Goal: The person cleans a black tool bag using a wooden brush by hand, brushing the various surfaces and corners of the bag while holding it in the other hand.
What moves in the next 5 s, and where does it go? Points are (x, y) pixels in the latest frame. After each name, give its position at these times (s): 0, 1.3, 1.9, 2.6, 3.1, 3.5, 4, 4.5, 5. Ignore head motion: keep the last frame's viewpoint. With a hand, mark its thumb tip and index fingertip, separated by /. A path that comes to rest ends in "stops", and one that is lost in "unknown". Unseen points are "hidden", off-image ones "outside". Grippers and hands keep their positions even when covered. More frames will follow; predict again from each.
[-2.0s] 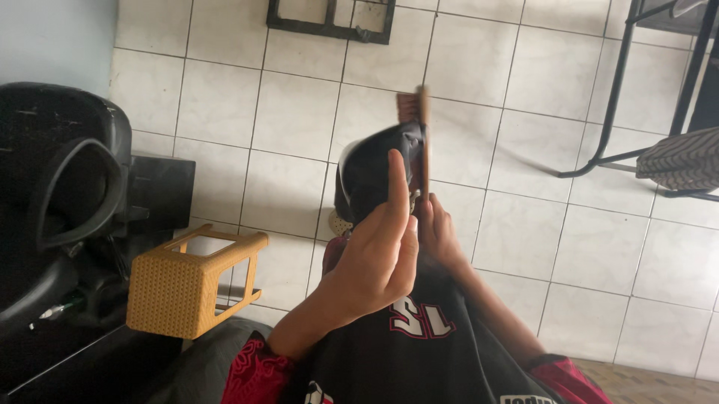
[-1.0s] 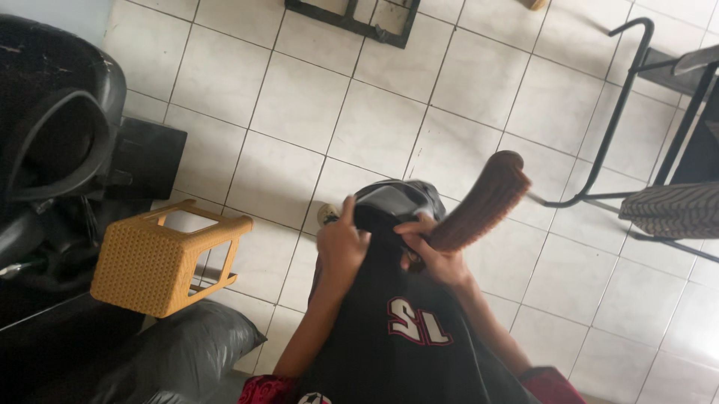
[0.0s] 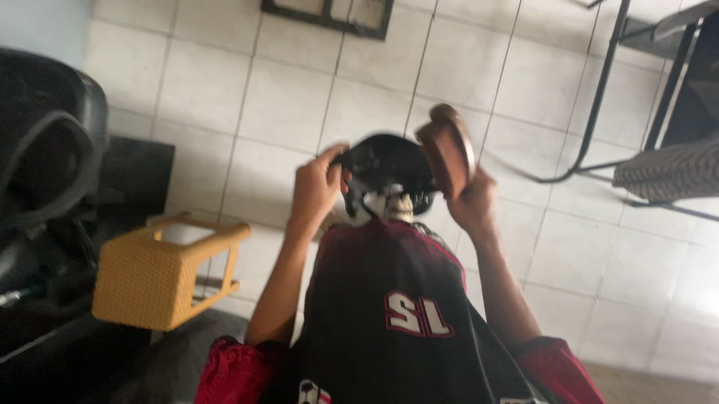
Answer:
black tool bag: (388, 168) (356, 145) (414, 173) (397, 170) (369, 161) (382, 199) (422, 178) (421, 178) (394, 152)
wooden brush: (449, 155) (408, 189) (530, 270) (538, 254) (408, 188) (492, 158) (577, 135) (461, 195) (431, 182)
left hand: (338, 165)/(349, 146) (336, 233)/(342, 219) (337, 208)/(344, 180) (329, 198)/(335, 170) (336, 232)/(343, 216) (318, 168)/(313, 141) (405, 200)/(413, 181) (414, 175)/(411, 178) (372, 168)/(376, 157)
right hand: (448, 181)/(452, 174) (423, 221)/(426, 220) (496, 191)/(501, 173) (485, 182)/(488, 169) (426, 216)/(429, 219) (440, 195)/(427, 189) (496, 163)/(495, 147) (442, 220)/(433, 219) (417, 180)/(398, 182)

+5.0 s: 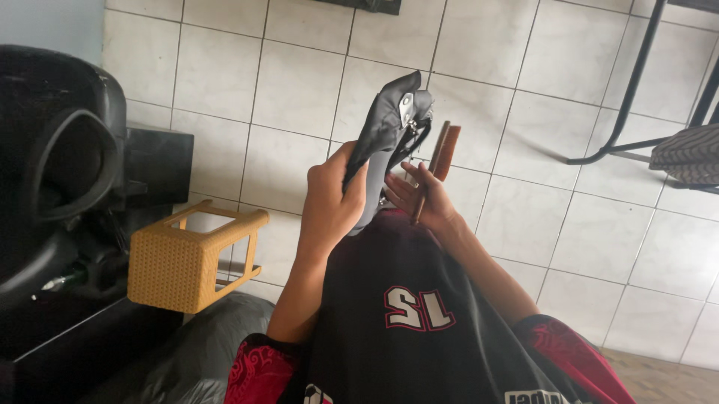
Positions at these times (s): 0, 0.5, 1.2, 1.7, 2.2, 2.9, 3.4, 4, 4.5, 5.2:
black tool bag: (388, 140) (384, 158) (396, 191) (405, 207) (404, 145) (369, 166) (347, 197) (404, 189) (463, 179) (412, 155)
wooden brush: (438, 166) (418, 173) (523, 87) (483, 103) (535, 97) (449, 143) (469, 129) (596, 141) (645, 147) (468, 125)
left hand: (364, 159)/(370, 146) (364, 177)/(369, 160) (401, 249)/(460, 224) (397, 219)/(417, 192) (290, 144)/(291, 142) (405, 187)/(407, 175) (271, 140)/(274, 133) (251, 153)/(229, 134) (442, 202)/(429, 186) (416, 126)/(404, 140)
right hand: (423, 164)/(404, 166) (399, 178)/(386, 181) (458, 146)/(443, 130) (442, 197)/(446, 164) (457, 151)/(485, 157) (433, 206)/(413, 183) (416, 225)/(432, 201) (491, 199)/(513, 197) (524, 171)/(534, 167) (463, 196)/(486, 163)

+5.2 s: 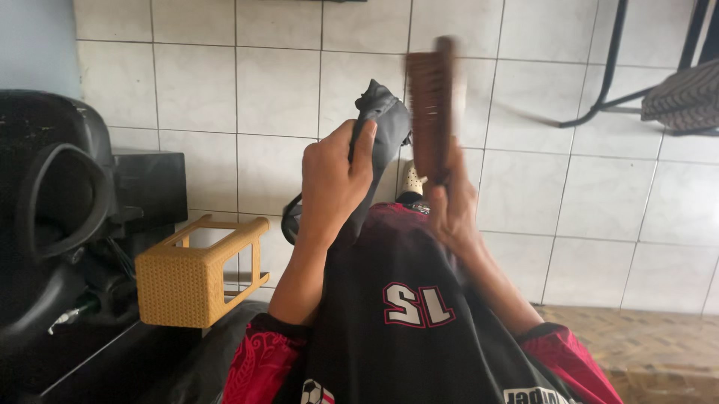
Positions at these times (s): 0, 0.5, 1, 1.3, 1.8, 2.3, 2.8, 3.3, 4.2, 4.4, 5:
black tool bag: (376, 151) (310, 180) (330, 168) (323, 183) (306, 178) (318, 182) (324, 160) (317, 178) (331, 199) (310, 181) (257, 199)
wooden brush: (434, 112) (383, 158) (457, 118) (388, 145) (419, 76) (390, 138) (452, 95) (407, 156) (402, 170) (404, 158) (380, 162)
left hand: (374, 122)/(367, 137) (267, 157)/(297, 173) (286, 152)/(312, 175) (289, 180)/(319, 165) (264, 162)/(281, 206) (282, 191)/(297, 217) (299, 143)/(314, 191) (288, 185)/(318, 185) (323, 174)/(341, 190) (287, 169)/(315, 180) (252, 202)/(284, 219)
right hand: (439, 184)/(457, 147) (404, 172)/(385, 155) (416, 150)/(421, 129) (400, 158)/(401, 134) (421, 138)/(415, 143) (404, 163)/(410, 153) (431, 149)/(422, 146) (416, 171)/(429, 173) (404, 174)/(415, 172) (412, 163)/(424, 177) (374, 174)/(377, 159)

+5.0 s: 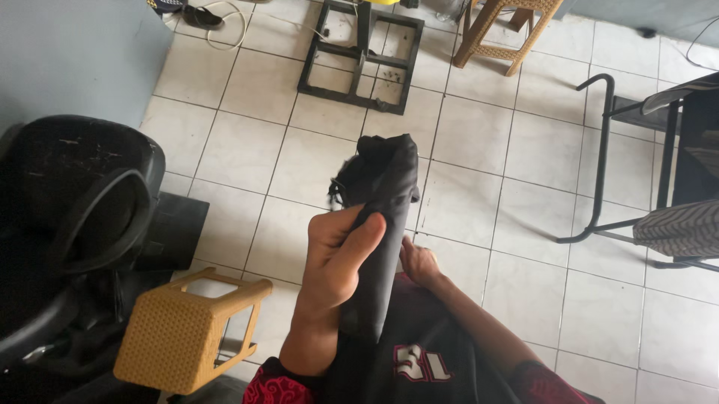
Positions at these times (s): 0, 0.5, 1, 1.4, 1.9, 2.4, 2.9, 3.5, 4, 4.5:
black tool bag: (382, 219) (340, 209) (350, 208) (363, 199) (367, 205) (408, 210) (382, 205) (396, 211) (403, 205) (418, 211)
wooden brush: (407, 240) (406, 176) (388, 245) (418, 183) (408, 230) (441, 233) (423, 230) (404, 209) (463, 183) (414, 245)
left hand: (382, 219)/(396, 239) (333, 196)/(350, 181) (336, 208)/(361, 214) (352, 182)/(377, 165) (350, 201)/(380, 199) (402, 204)/(420, 188) (378, 191)/(402, 184) (382, 195)/(410, 187) (402, 188)/(420, 170) (416, 208)/(438, 195)
right hand: (401, 250)/(404, 238) (421, 232)/(409, 239) (405, 252)/(400, 248) (428, 221)/(410, 227) (419, 247)/(426, 246) (424, 221)/(421, 216) (428, 243)/(438, 260) (413, 230)/(422, 227) (457, 230)/(437, 249) (416, 253)/(422, 254)

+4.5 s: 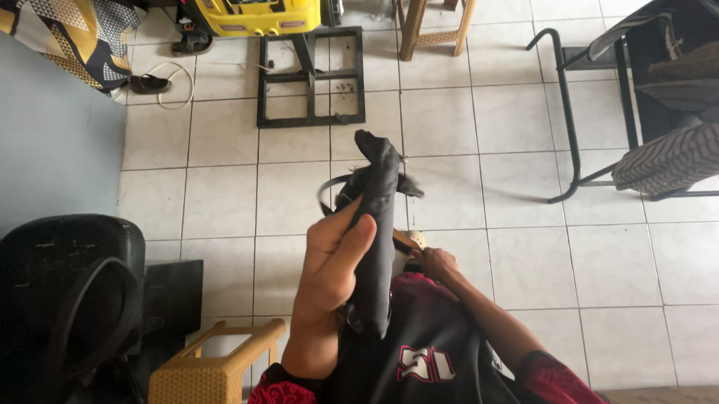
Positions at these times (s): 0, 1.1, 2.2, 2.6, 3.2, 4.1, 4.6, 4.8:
black tool bag: (374, 224) (343, 209) (387, 206) (365, 205) (372, 203) (381, 201) (357, 203) (362, 200)
wooden brush: (407, 244) (398, 203) (451, 163) (402, 222) (403, 183) (399, 188) (405, 224) (427, 179)
left hand: (370, 222)/(391, 203) (315, 175)/(327, 148) (387, 183)/(396, 148) (354, 189)/(378, 168) (365, 182)/(376, 149) (377, 179)/(387, 146) (346, 178)/(352, 144) (349, 177)/(356, 146)
right hand: (410, 251)/(417, 250) (415, 229)/(414, 251) (431, 214)/(424, 215) (407, 237)/(419, 236) (412, 225)/(394, 233) (414, 249)/(415, 237) (414, 255)/(416, 256) (442, 222)/(427, 248)

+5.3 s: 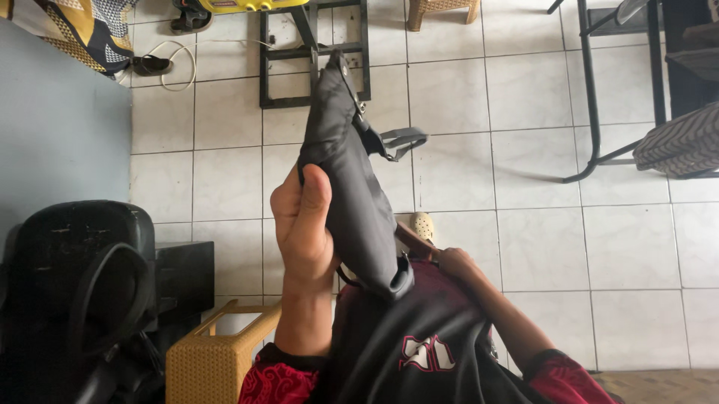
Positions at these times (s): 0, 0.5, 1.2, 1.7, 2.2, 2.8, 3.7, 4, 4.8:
black tool bag: (354, 180) (387, 173) (366, 155) (383, 151) (385, 173) (337, 164) (340, 160) (383, 167) (393, 178)
wooden brush: (416, 241) (513, 177) (374, 231) (394, 227) (418, 223) (368, 234) (362, 236) (415, 178) (411, 227)
left hand: (307, 167)/(340, 154) (382, 136)/(414, 134) (345, 117)/(376, 140) (353, 128)/(385, 95) (374, 158)/(411, 117) (290, 104)/(329, 84) (305, 123)/(338, 101) (377, 165)/(397, 125) (386, 145)/(413, 112)
right hand: (433, 257)/(425, 252) (422, 163)/(415, 159) (394, 230)/(395, 221) (382, 212)/(379, 206) (394, 219)/(395, 208) (399, 231)/(396, 224) (389, 233)/(387, 227) (398, 198)/(396, 186) (401, 222)/(401, 210)

